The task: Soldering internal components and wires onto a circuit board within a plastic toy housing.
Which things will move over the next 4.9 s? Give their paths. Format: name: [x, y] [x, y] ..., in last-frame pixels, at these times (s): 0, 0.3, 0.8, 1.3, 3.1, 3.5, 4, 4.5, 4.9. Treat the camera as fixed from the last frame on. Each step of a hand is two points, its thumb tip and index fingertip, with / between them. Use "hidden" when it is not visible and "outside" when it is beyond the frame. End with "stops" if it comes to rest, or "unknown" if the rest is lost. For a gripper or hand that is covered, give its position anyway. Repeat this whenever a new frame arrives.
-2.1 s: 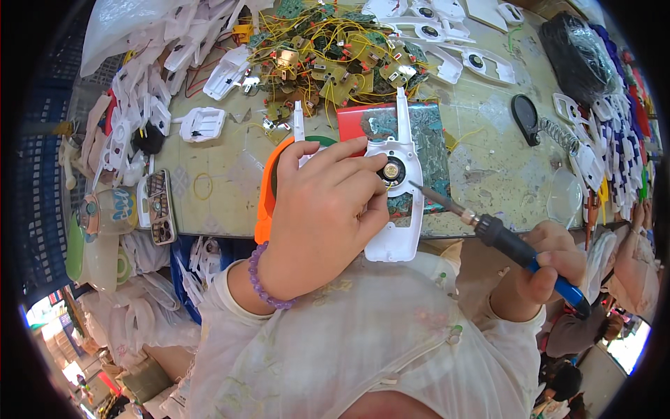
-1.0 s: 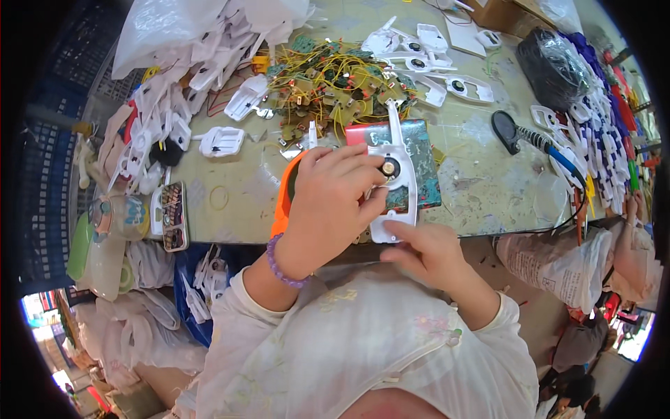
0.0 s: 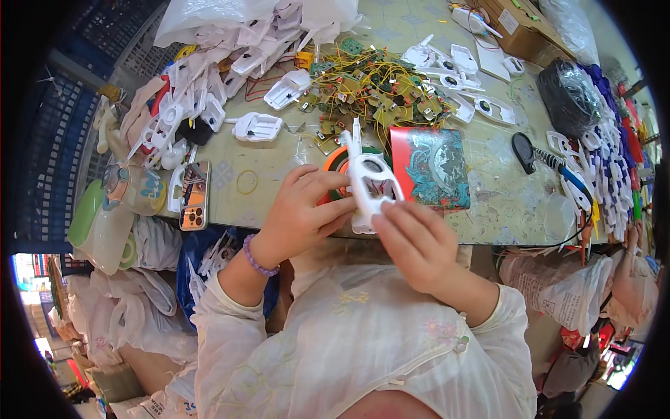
white toy front shell with speaker: [375, 186] [372, 183] [367, 201] [189, 277] hidden hidden hidden hidden hidden
white toy back shell with wires: [356, 173] [351, 165] [348, 175] [188, 294] hidden hidden hidden hidden hidden
white toy back shell with wires: [287, 89] [287, 89] [287, 89] [287, 89] [287, 87] [247, 104] [324, 168] [355, 171] [370, 192]
left hand: [342, 215]/[353, 201] [336, 206]/[346, 192] [363, 174]/[361, 154] [187, 254]/[190, 242] [285, 109]/[276, 88] [249, 129]/[233, 109] [322, 203]/[332, 167] [344, 208]/[328, 192] [358, 227]/[362, 198]
right hand: [393, 238]/[382, 213] [386, 246]/[374, 223] [386, 256]/[376, 244] [409, 269]/[407, 264] [395, 271]/[390, 259] [393, 269]/[387, 259] [366, 252]/[346, 223] [388, 228]/[374, 206] [458, 136]/[461, 123]

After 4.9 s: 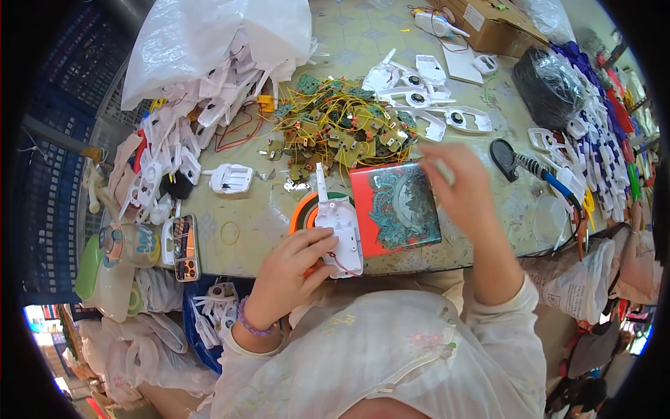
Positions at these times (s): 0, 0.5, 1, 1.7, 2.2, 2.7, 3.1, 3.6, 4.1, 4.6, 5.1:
white toy back shell with wires: [340, 237] [339, 236] [339, 235] [338, 235] [338, 235] [338, 235] [338, 235] [337, 235] [339, 230] stops
green circuit board with yellow wires: hidden hidden hidden [350, 155] [356, 149] [367, 114] [380, 145] [389, 217] stops
left hand: [333, 271]/[333, 243] [322, 264]/[320, 231] [323, 262]/[324, 226] [317, 220]/[318, 186] [322, 185]/[320, 167] [328, 121]/[328, 122] [344, 141]/[351, 135] [326, 269]/[335, 252] [348, 271]/[350, 255] [362, 262]/[363, 252] [355, 257]/[355, 247]
right hand: [424, 167]/[426, 152] [413, 115]/[408, 103] [412, 118]/[408, 110] [362, 153]/[365, 141] [362, 145]/[369, 139] [393, 93]/[388, 90] [394, 153]/[392, 124] [413, 231]/[420, 220] [373, 275]/[373, 266] [379, 260]/[382, 257] [378, 256]/[376, 248]

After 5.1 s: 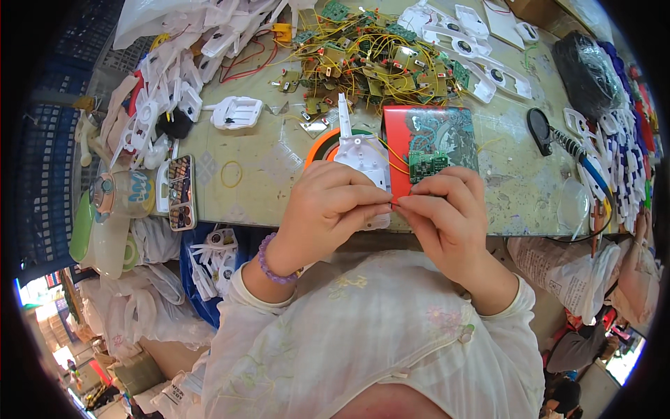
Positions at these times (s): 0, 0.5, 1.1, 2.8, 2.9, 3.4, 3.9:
blue and black soldering iron: [579, 155] [579, 155] [579, 155] [496, 249] [494, 247] stops
white toy back shell with wires: [363, 170] [365, 173] [370, 145] stops
left hand: [380, 209]/[382, 198] [379, 195]/[379, 184] [397, 196]/[404, 186] [394, 190]/[397, 183] stops
right hand: [406, 211]/[407, 202] [406, 227]/[406, 214] [426, 177]/[422, 144] [531, 299]/[524, 271] [530, 297]/[523, 270] [532, 286]/[523, 264] [528, 283]/[522, 267]

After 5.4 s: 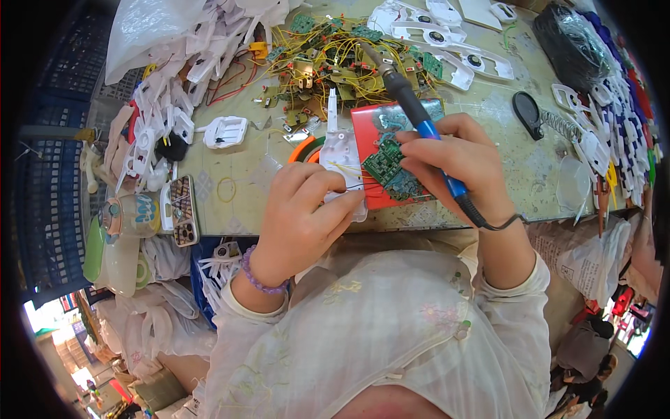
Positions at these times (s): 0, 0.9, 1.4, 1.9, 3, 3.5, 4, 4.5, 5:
blue and black soldering iron: [414, 112] [399, 125] [431, 123] [478, 228] [468, 232] [461, 244] [466, 239] [617, 197] [570, 136]
left hand: [344, 209]/[356, 196] [367, 190]/[367, 181] [367, 193]/[369, 183] [366, 197]/[370, 184] [361, 201]/[365, 186] [366, 199]/[370, 183] [366, 198]/[372, 181] [362, 194]/[366, 183] [386, 191]/[375, 181]
right hand: [416, 162]/[410, 147] [403, 167]/[389, 150] [417, 170]/[419, 124] [518, 261]/[507, 236] [492, 264]/[492, 241] [485, 287]/[487, 260] [495, 296]/[496, 259] [634, 203]/[627, 198] [514, 139]/[522, 142]

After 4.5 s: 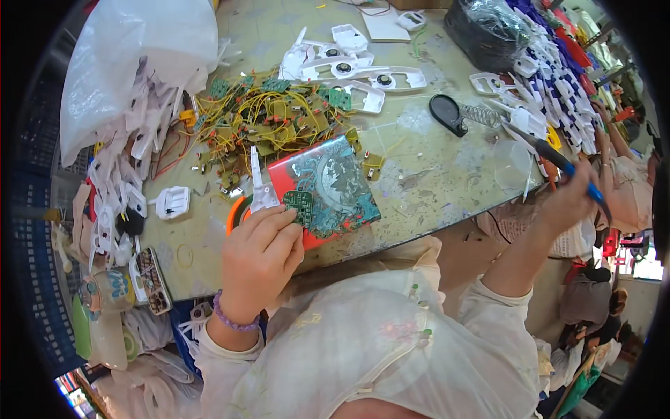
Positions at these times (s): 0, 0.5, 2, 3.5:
blue and black soldering iron: [555, 158] [490, 119] stops
white toy back shell with wires: [264, 200] [264, 200] [256, 231] [257, 184]
green circuit board with yellow wires: [298, 207] [304, 211] [223, 250] hidden
white toy front shell with speaker: [396, 80] [396, 80] [330, 190] [316, 195]
left hand: [293, 238]/[292, 229] [313, 230]/[298, 225] [223, 267]/[193, 216] [283, 245]/[284, 231]
right hand: [577, 155]/[568, 153] [434, 143]/[444, 142] [277, 242]/[278, 222] [299, 247]/[300, 226]

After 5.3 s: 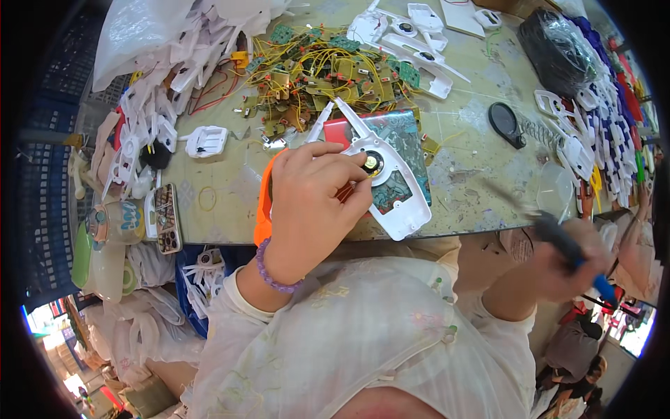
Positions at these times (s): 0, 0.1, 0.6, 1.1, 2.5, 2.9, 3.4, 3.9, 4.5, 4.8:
blue and black soldering iron: [557, 239] [509, 229] [472, 214] [470, 211] [450, 183] [455, 189] [487, 216] [473, 218] stops
left hand: [362, 183]/[358, 181] [357, 183]/[353, 182] [361, 184]/[357, 183] [362, 184]/[358, 185] [356, 194]/[356, 182] [349, 199]/[344, 191] [368, 183]/[365, 180] [367, 181]/[363, 179] [369, 179]/[365, 177] [369, 179]/[367, 175]
right hand: [596, 267]/[594, 248] [549, 258]/[539, 233] [505, 232]/[503, 211] [504, 221]/[505, 209] [460, 234]/[478, 197] [468, 240]/[485, 202] [525, 267]/[525, 220] [502, 265]/[501, 220] [507, 260]/[506, 217] [501, 260]/[500, 220]

